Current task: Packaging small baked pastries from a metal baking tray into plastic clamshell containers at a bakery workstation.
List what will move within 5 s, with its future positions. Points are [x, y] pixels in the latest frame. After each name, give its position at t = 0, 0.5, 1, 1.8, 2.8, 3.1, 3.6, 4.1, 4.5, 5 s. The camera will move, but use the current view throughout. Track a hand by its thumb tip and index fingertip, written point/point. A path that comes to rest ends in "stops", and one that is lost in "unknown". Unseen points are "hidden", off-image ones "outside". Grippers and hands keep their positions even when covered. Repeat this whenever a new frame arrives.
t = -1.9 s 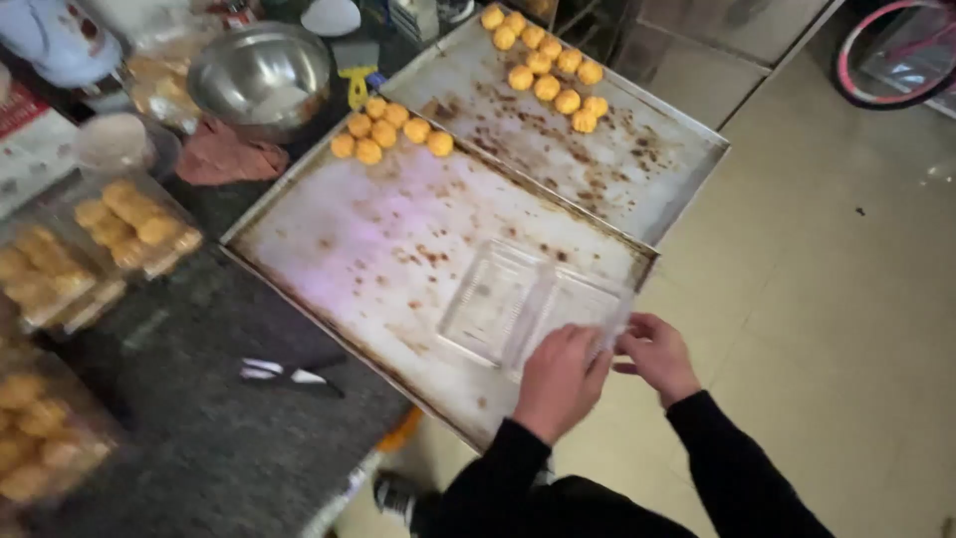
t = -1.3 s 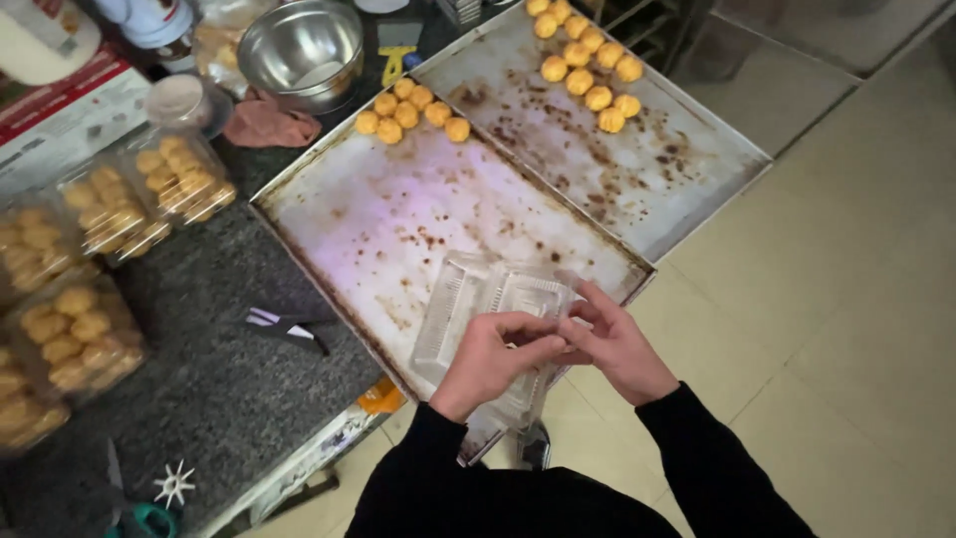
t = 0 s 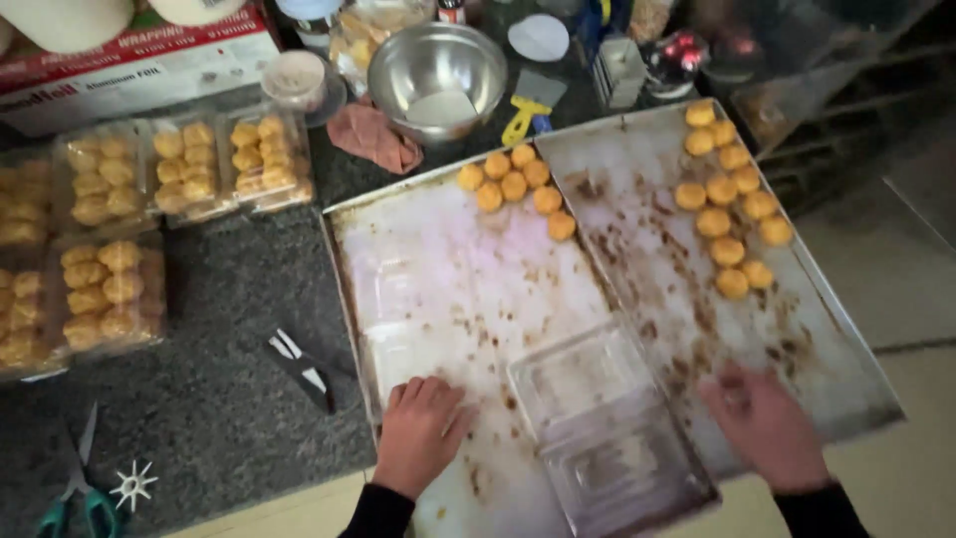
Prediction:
clear plastic clamshell container: [411, 329] [436, 313] stops
small golden pastry: [488, 197] [491, 189] [445, 214] [410, 305] [399, 307] stops
small golden pastry: [562, 226] [558, 223] [530, 236] [442, 298] stops
small golden pastry: [471, 178] [471, 178] [471, 178] [471, 178] [411, 213] [398, 275] stops
small golden pastry: [547, 199] [547, 199] [547, 199] [547, 199] [497, 230] [472, 287] stops
small golden pastry: [514, 187] [514, 187] [514, 187] [514, 187] [514, 187] [514, 187] [515, 180] [447, 219] [432, 268] hidden
small golden pastry: [536, 173] [536, 173] [536, 173] [536, 173] [536, 173] [536, 173] [536, 171] [537, 199] [538, 222] [565, 243]
left hand: [471, 409]/[459, 399] [492, 201]/[482, 177] [448, 215]/[435, 190] [413, 304]/[408, 284] [416, 216]/[401, 201] [404, 284]/[393, 264] [515, 199]/[507, 178] [460, 225]/[437, 194] [430, 275]/[422, 263] [493, 189]/[507, 158]
right hand: [705, 390]/[720, 387] [557, 238]/[561, 209] [519, 245]/[529, 220] [444, 316]/[429, 276] [491, 247]/[496, 218] [466, 302]/[467, 277] [545, 180]/[536, 150] [531, 211]/[539, 185] [532, 234]/[533, 209] [555, 254]/[566, 225]

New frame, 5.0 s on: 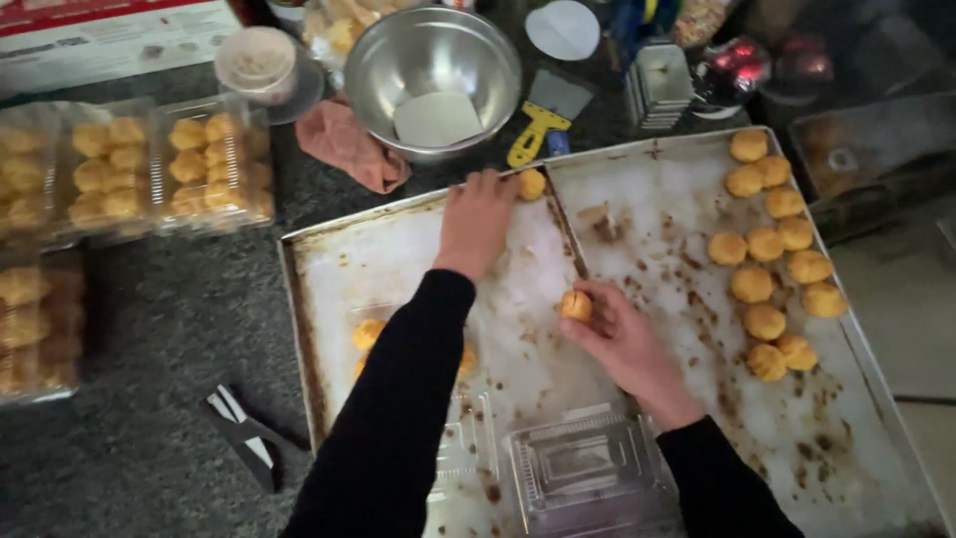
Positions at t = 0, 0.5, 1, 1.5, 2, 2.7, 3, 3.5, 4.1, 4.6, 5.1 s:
clear plastic clamshell container: [421, 389] [421, 389] [421, 389] [421, 389] [421, 389] [421, 389] [421, 389] [393, 417] [386, 370] [218, 493] [149, 528]
black plier stapler: [246, 433] [246, 433] [246, 433] [246, 433] [246, 433] [248, 409] [336, 409] [590, 491] [455, 398] [291, 485] outside
small golden pastry: [575, 306] [543, 308] [488, 329] [471, 308] [457, 322] [457, 322] [457, 322] [457, 322] hidden hidden hidden
small golden pastry: [497, 185] [494, 274] [459, 334] [441, 315] [429, 329] [429, 329] [429, 329] [429, 329] hidden hidden hidden
left hand: [492, 221]/[512, 186] [496, 294]/[488, 247] [464, 351]/[454, 306] [440, 337]/[438, 263] [377, 373]/[377, 336] outside outside [404, 516]/[414, 508] [378, 381]/[324, 357] [205, 508]/[169, 449] outside/[169, 494]
right hand: [563, 327]/[578, 285] [535, 338]/[545, 286] [480, 359]/[486, 304] [474, 336]/[470, 281] [482, 346]/[480, 308] [244, 440]/[262, 405] [346, 433]/[328, 406] [584, 474]/[553, 467] [425, 383]/[420, 404] [256, 497]/[278, 493] outside

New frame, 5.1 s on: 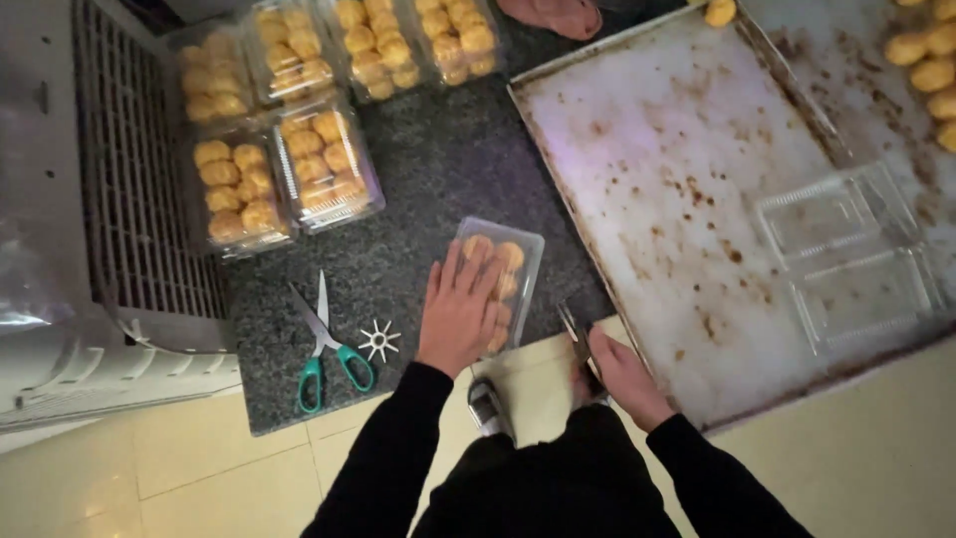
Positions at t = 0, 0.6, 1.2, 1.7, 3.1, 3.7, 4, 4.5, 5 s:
clear plastic clamshell container: [491, 284] [504, 298] [504, 298] [501, 294] [468, 268] [486, 317] [472, 342] [454, 326] [452, 327]
black plier stapler: [580, 351] [565, 358] [550, 354] [543, 347] [521, 347] [579, 373] [579, 368] [564, 368] [551, 364]
left hand: [494, 299]/[502, 258] [513, 316]/[522, 279] [511, 318]/[522, 281] [510, 314]/[518, 279] [494, 333]/[499, 342] [416, 349]/[407, 367] [513, 307]/[508, 291] [532, 314]/[511, 326] [535, 323]/[522, 334]
right hand: [587, 323]/[581, 336] [575, 344]/[586, 387] [560, 347]/[579, 388] [548, 343]/[566, 379] [527, 337]/[541, 383] [580, 353]/[572, 400] [589, 347]/[572, 393] [574, 361]/[586, 405] [562, 350]/[575, 390]

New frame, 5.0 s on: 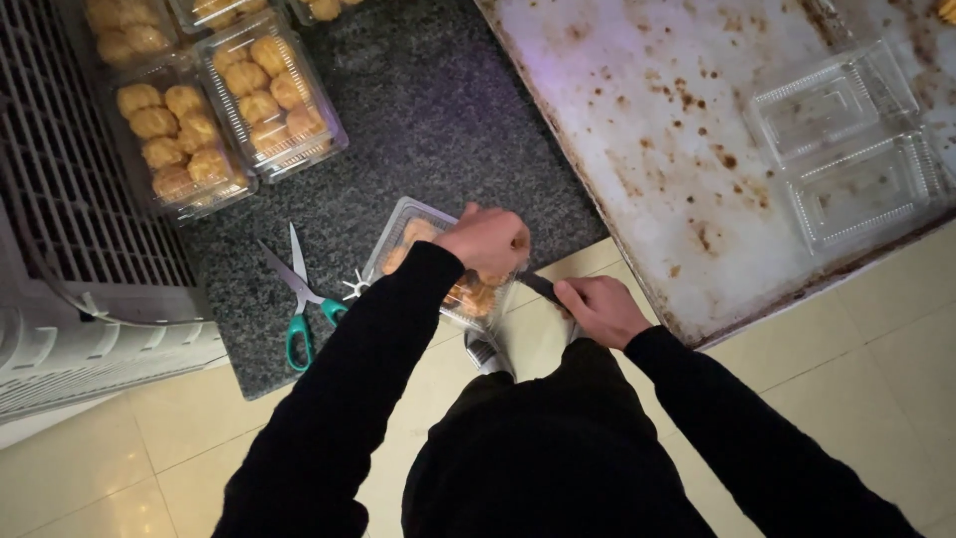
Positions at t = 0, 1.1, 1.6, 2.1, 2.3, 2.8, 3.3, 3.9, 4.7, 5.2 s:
clear plastic clamshell container: [441, 266] [448, 241] [408, 137] [380, 74] [380, 68] [371, 67] stops
clear plastic clamshell container: [845, 149] [845, 149] [845, 149] [845, 149] [845, 149] [845, 149] [829, 144] [840, 79] [896, 167] [951, 146]
clear plastic clamshell container: [845, 149] [845, 149] [845, 149] [845, 149] [845, 149] [845, 149] [832, 143] [853, 76] [927, 167] outside
black plier stapler: [547, 291] [558, 278] [565, 177] [644, 173] [656, 148] [649, 120] stops
left hand: [527, 252]/[514, 266] [440, 207]/[410, 189] [447, 196]/[436, 148] [428, 115]/[409, 70] [422, 109]/[407, 67] [546, 144]/[539, 89] [871, 217]/[867, 207] [937, 101]/[954, 62] outside outside
right hand: [557, 276]/[573, 316] [578, 239]/[518, 283] [587, 151]/[528, 190] [637, 186]/[647, 187] [644, 162]/[668, 155] [634, 138]/[666, 122] [931, 170]/[934, 162] outside outside outside

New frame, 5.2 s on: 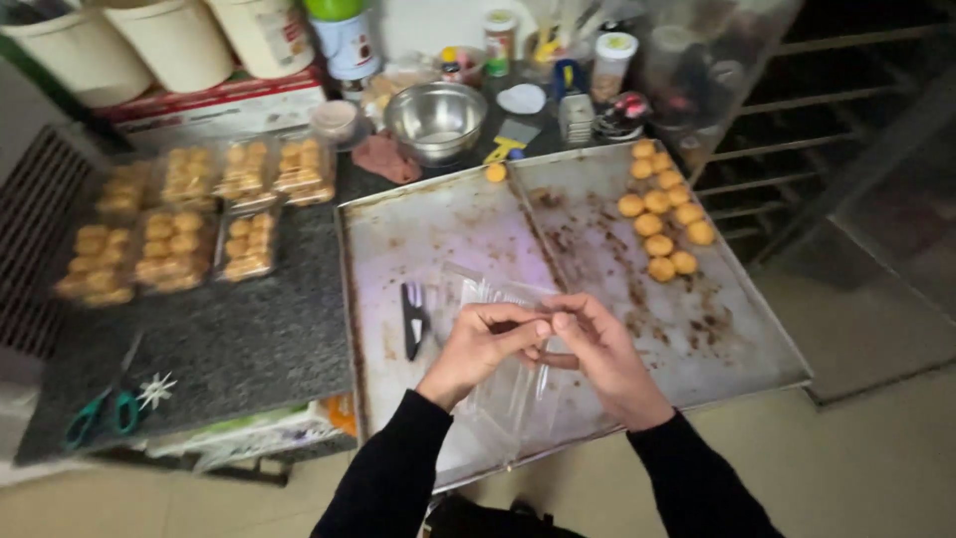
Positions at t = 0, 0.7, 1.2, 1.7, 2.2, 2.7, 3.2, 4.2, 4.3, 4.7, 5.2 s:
clear plastic clamshell container: [497, 351] [475, 304] [454, 316] [354, 193] [660, 310] [689, 309] stops
clear plastic clamshell container: [497, 351] [476, 305] [455, 317] [430, 342] stops
small golden pastry: [683, 263] [683, 263] [683, 263] [683, 263] [679, 263] [714, 255] [764, 249] [656, 324] stops
small golden pastry: [662, 269] [662, 269] [662, 269] [662, 269] [662, 269] [662, 269] [696, 247] [643, 301] stops
small golden pastry: [657, 247] [657, 247] [657, 247] [657, 247] [657, 247] [657, 247] [657, 247] [665, 241] [665, 249] [689, 253] [684, 324]
small golden pastry: [648, 224] [648, 224] [648, 224] [648, 224] [648, 224] [648, 224] [648, 224] [648, 224] [652, 221] [633, 232] [628, 296]
left hand: [546, 327]/[548, 321] [526, 294]/[525, 277] [426, 268]/[433, 275] [311, 172]/[310, 166] [731, 368]/[726, 372] [670, 263]/[653, 260] [702, 261]/[683, 247] [649, 230]/[638, 220] [662, 215]/[642, 223] [644, 232]/[619, 208] [636, 306]/[626, 291]
right hand: [559, 316]/[548, 307] [521, 275]/[519, 267] [507, 307]/[517, 281] [479, 327]/[487, 335] [682, 273]/[680, 242] [710, 259]/[710, 242] [762, 244]/[762, 243] [663, 245]/[667, 226] [661, 253]/[662, 234] [685, 252]/[692, 233] [693, 327]/[680, 308]

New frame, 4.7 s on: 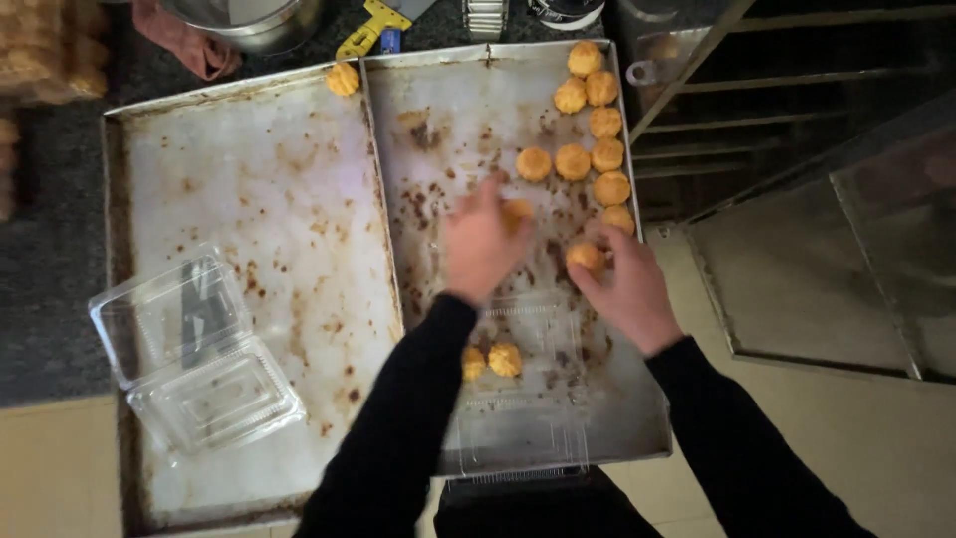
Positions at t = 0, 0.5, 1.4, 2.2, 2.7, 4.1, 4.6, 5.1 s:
small golden pastry: [344, 79] [344, 79] [344, 79] [344, 79] [344, 79] [559, 326] [548, 325] [524, 317]
small golden pastry: [584, 259] [546, 356] stops
small golden pastry: [515, 217] [475, 321] [470, 322] [470, 322] [470, 322] [470, 322] [470, 322] hidden
small golden pastry: [533, 163] [533, 163] [533, 177] [505, 313] [505, 324] [505, 324] [505, 324] hidden
small golden pastry: [618, 221] [618, 221] [606, 257] [608, 290] [619, 287] [583, 323] [571, 324] [542, 317]
left hand: [525, 224]/[500, 180] [480, 337]/[469, 318] [540, 184]/[531, 155] [547, 352]/[552, 319] [446, 173]/[444, 134] [560, 348]/[560, 303] [536, 346]/[541, 284] [510, 334]/[519, 294]
right hand: [569, 268]/[592, 234] [544, 376]/[542, 340] [589, 277]/[608, 239] [594, 302]/[606, 271] [610, 299]/[618, 271] [577, 352]/[579, 296] [565, 350]/[576, 297] [545, 336]/[544, 304]

